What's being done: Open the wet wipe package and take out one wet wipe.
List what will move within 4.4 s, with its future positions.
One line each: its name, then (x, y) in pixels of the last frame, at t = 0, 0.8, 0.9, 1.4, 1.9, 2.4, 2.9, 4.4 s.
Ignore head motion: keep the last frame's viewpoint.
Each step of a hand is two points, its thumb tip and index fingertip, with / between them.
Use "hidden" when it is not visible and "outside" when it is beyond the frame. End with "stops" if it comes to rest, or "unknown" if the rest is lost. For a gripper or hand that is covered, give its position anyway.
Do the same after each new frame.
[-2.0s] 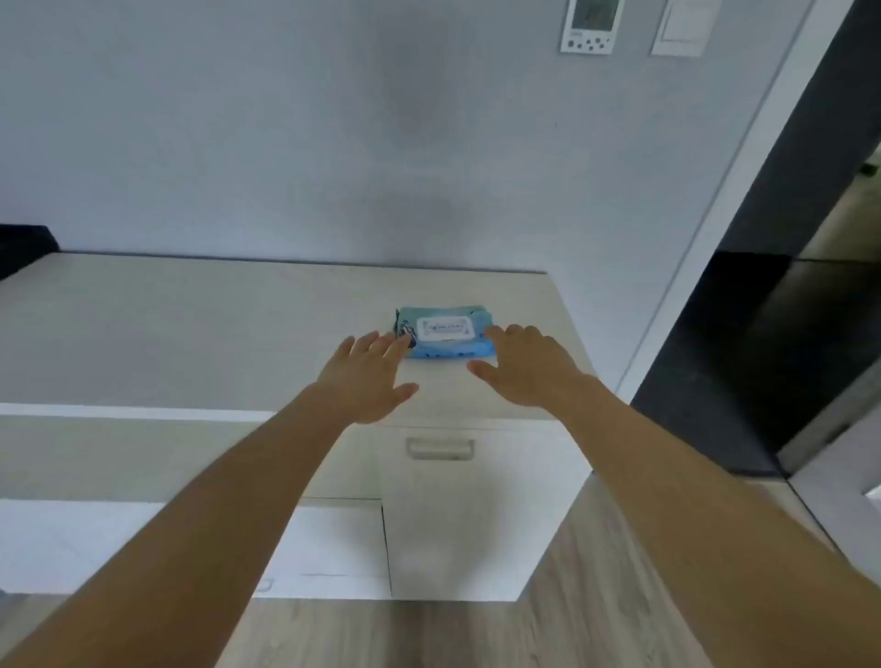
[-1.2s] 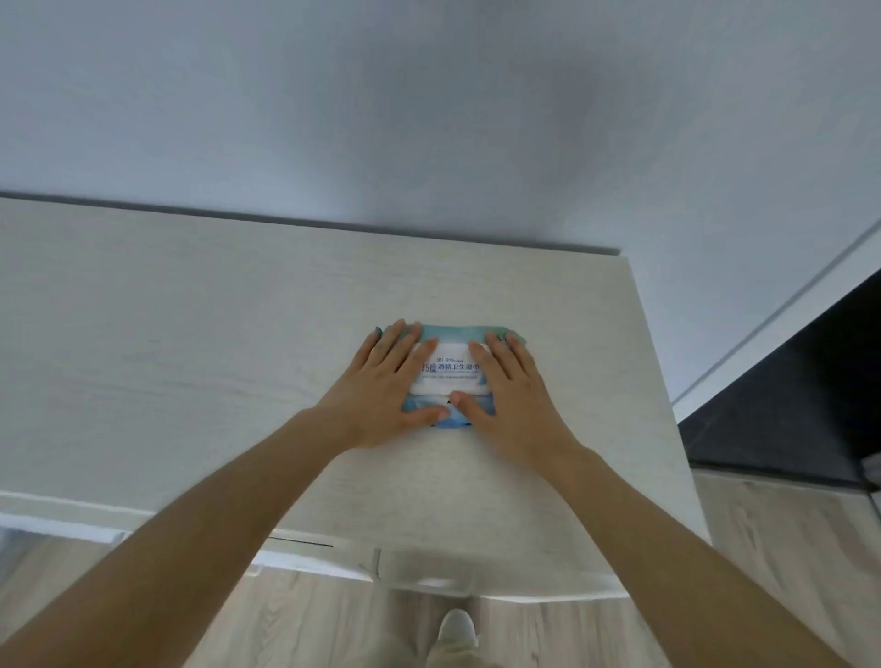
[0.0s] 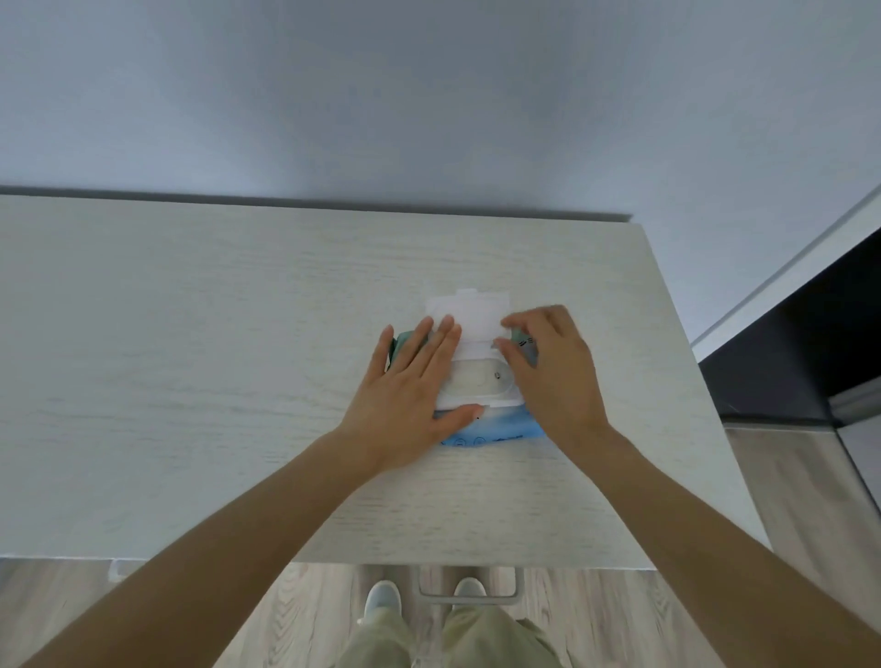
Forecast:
white wet wipe: hidden hidden hidden hidden (469, 375) (470, 374) (480, 368) (547, 368)
left hand: (475, 403)/(450, 315) (491, 396)/(462, 300) (487, 374)/(485, 299) (449, 373)/(453, 353) (461, 394)/(455, 349) (462, 396)/(453, 348) (463, 394)/(452, 348) (467, 394)/(447, 330)
right hand: (501, 336)/(503, 317) (471, 354)/(480, 359) (465, 349)/(462, 351) (469, 373)/(471, 372) (478, 363)/(481, 378) (478, 353)/(478, 359) (499, 351)/(495, 347) (562, 349)/(565, 357)

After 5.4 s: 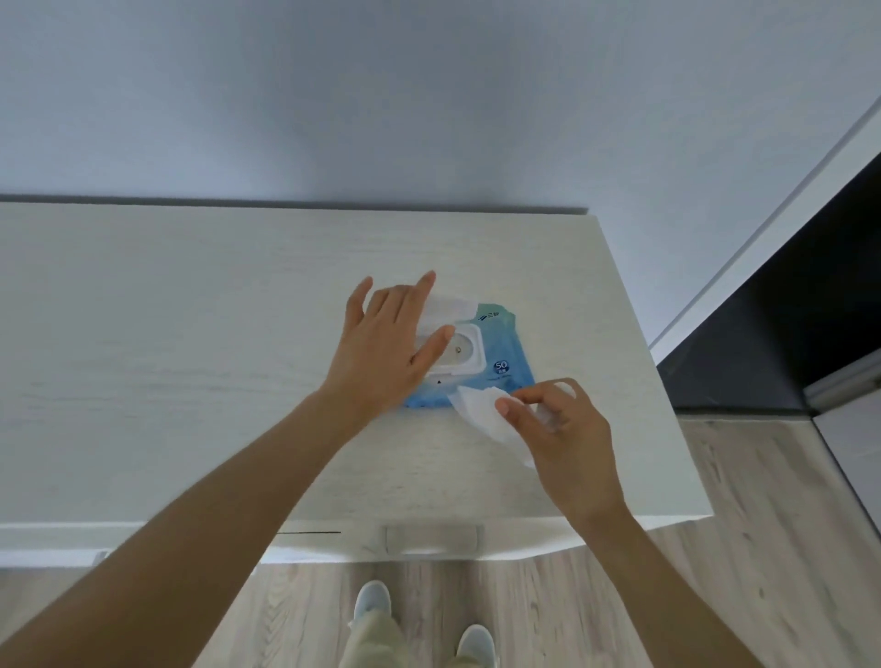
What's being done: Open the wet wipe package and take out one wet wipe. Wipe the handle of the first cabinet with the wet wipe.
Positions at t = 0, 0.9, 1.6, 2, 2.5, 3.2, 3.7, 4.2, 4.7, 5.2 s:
blue wet wipe package with white flip lid: (454, 355) (441, 321) stops
white wet wipe: (493, 416) (476, 434) (482, 453) (480, 430) (472, 443) (476, 441) (478, 442) (474, 439) (465, 436) (446, 449)
left hand: (448, 320)/(423, 284) (443, 408)/(447, 385) (472, 432)/(465, 426) (453, 419)/(454, 370) (457, 438)/(453, 413) (462, 436)/(455, 417) (472, 449)/(460, 413) (448, 410)/(450, 389) (455, 417)/(457, 407) (433, 454)/(436, 433)
right hand: (501, 397)/(515, 398) (497, 405)/(508, 368) (519, 400)/(515, 379) (526, 389)/(512, 376) (495, 443)/(497, 405) (490, 436)/(491, 411) (479, 440)/(479, 424) (483, 418)/(477, 398) (471, 425)/(470, 422) (452, 453)/(455, 439)

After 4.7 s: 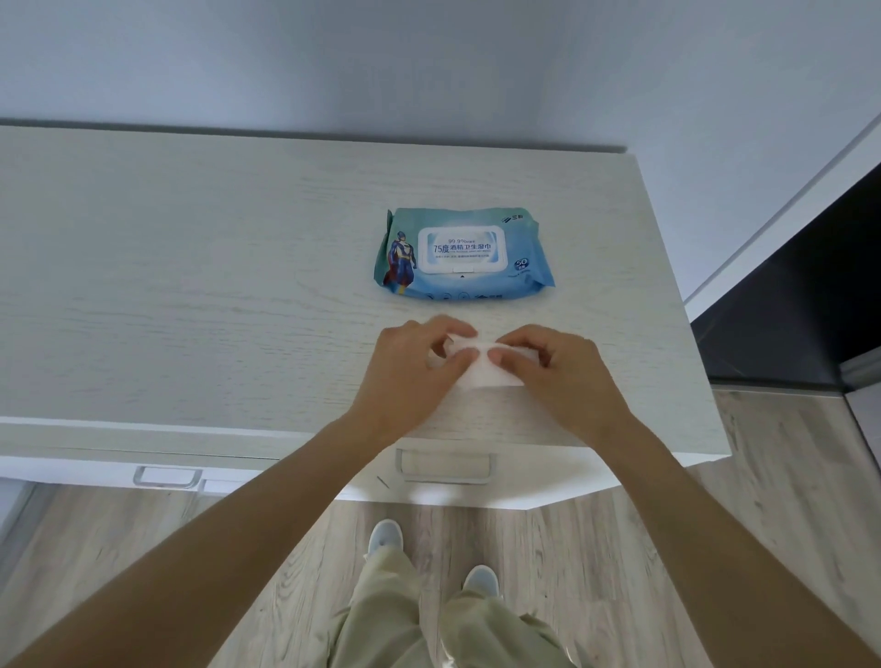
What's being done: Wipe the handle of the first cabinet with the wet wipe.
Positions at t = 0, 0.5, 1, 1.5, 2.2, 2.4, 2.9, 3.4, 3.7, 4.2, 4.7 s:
white wet wipe: (483, 364) (463, 376) (455, 397) (479, 451) (488, 488) (492, 496) (486, 499) (498, 506) (488, 488) (478, 483) (479, 486)
left hand: (474, 344)/(477, 335) (451, 379)/(454, 363) (391, 421)/(391, 391) (350, 484)/(367, 419) (422, 463)/(377, 426) (438, 452)/(382, 429) (437, 443)/(379, 428) stops
right hand: (490, 352)/(489, 350) (469, 378)/(473, 368) (454, 396)/(450, 374) (457, 435)/(459, 430) (486, 487)/(484, 473) (496, 486)/(487, 487) (492, 497)/(496, 492) (512, 497)/(510, 515) (493, 483)/(498, 487) (490, 481)/(494, 482) (483, 482)/(490, 485)

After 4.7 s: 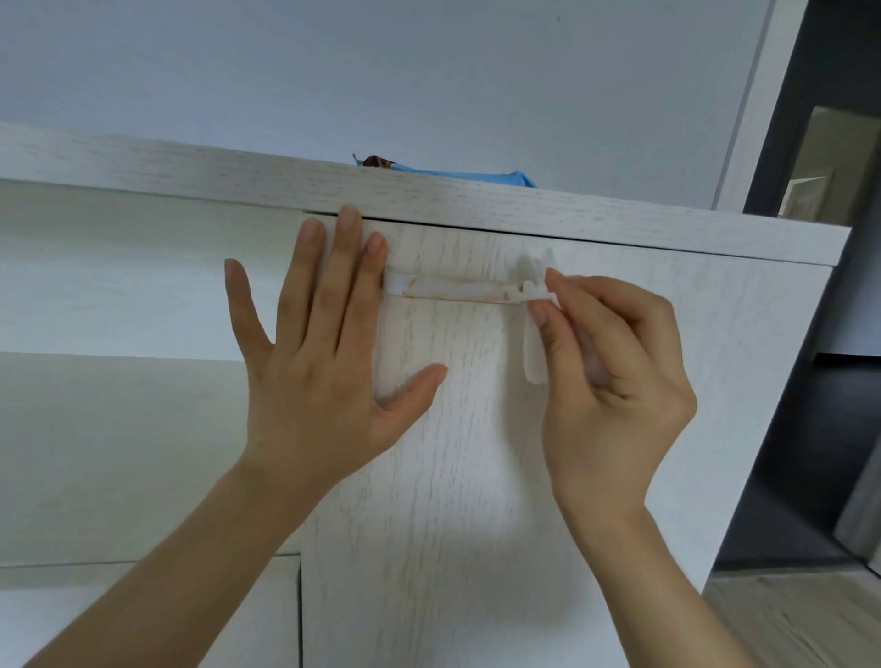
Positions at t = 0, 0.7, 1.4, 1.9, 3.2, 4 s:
white wet wipe: (540, 317) (521, 304) (501, 288) (537, 306) (485, 290) (441, 282)
right hand: (546, 301)/(565, 266) (531, 287)/(533, 261) (504, 285)/(512, 259) (538, 279)/(538, 262) (498, 292)/(496, 268) (462, 286)/(460, 265)

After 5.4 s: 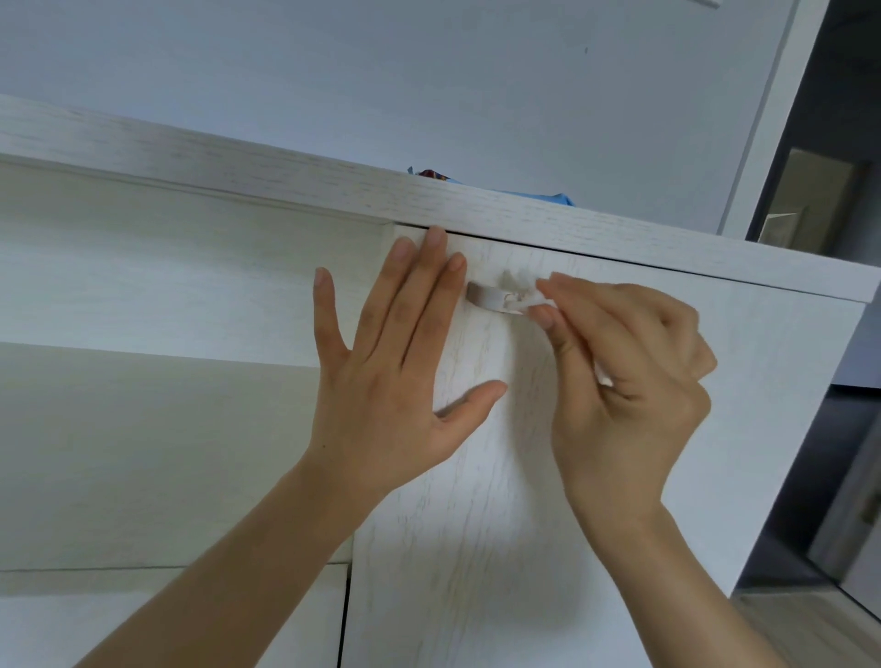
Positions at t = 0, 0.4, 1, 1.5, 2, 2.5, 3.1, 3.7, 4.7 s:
white wet wipe: (535, 300) (494, 293) (512, 297) (489, 292) (539, 318) (490, 288) (619, 312) (619, 308) (386, 393)
left hand: (499, 355)/(438, 247) (477, 361)/(437, 245) (475, 360)/(431, 248) (476, 360)/(432, 248) (473, 364)/(432, 249) (473, 359)/(428, 247) (476, 360)/(429, 246) (474, 357)/(423, 248) (249, 443)/(207, 339)
right hand: (543, 301)/(544, 278) (522, 300)/(517, 282) (517, 296)/(508, 286) (503, 292)/(494, 278) (510, 290)/(504, 290) (489, 284)/(502, 266) (630, 314)/(646, 283) (629, 315)/(636, 287) (355, 377)/(357, 339)

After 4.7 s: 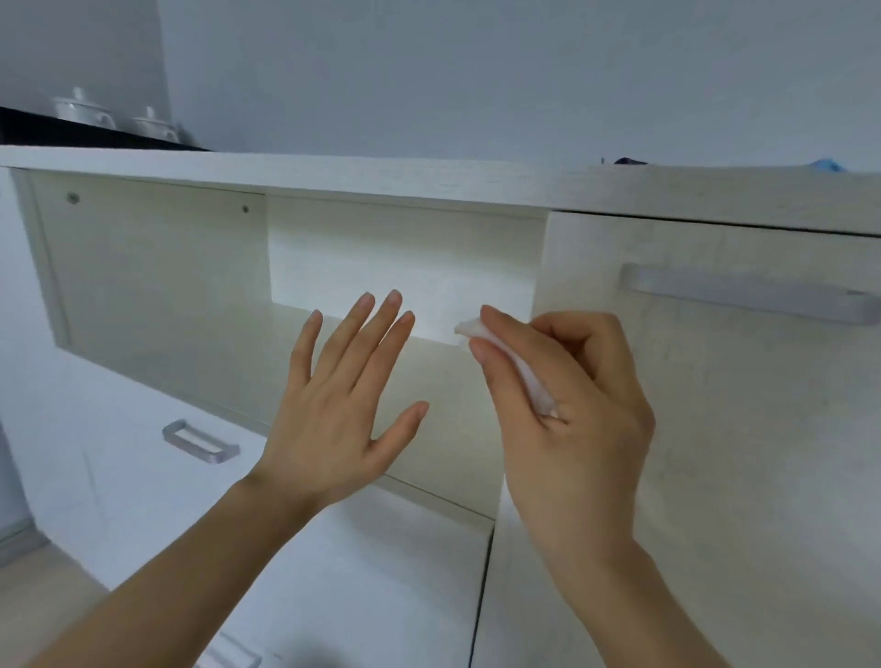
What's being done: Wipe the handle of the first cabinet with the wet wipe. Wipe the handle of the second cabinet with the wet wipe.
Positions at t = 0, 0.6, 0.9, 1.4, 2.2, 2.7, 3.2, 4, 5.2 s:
white wet wipe: (512, 358) (233, 422) (180, 442) (197, 443) (215, 454) (216, 475) (210, 459) (203, 451) (196, 445)
left hand: (421, 389)/(404, 308) (201, 447)/(207, 391) (172, 461)/(184, 401) (190, 458)/(187, 400) (182, 458)/(186, 401) (182, 467)/(186, 401) (176, 471)/(183, 400) (179, 469)/(190, 398) (174, 471)/(183, 400)
right hand: (487, 340)/(491, 309) (219, 416)/(220, 394) (173, 430)/(178, 412) (194, 434)/(206, 421) (215, 460)/(220, 446) (224, 464)/(220, 455) (209, 467)/(219, 453) (204, 458)/(205, 452) (194, 449)/(199, 442)

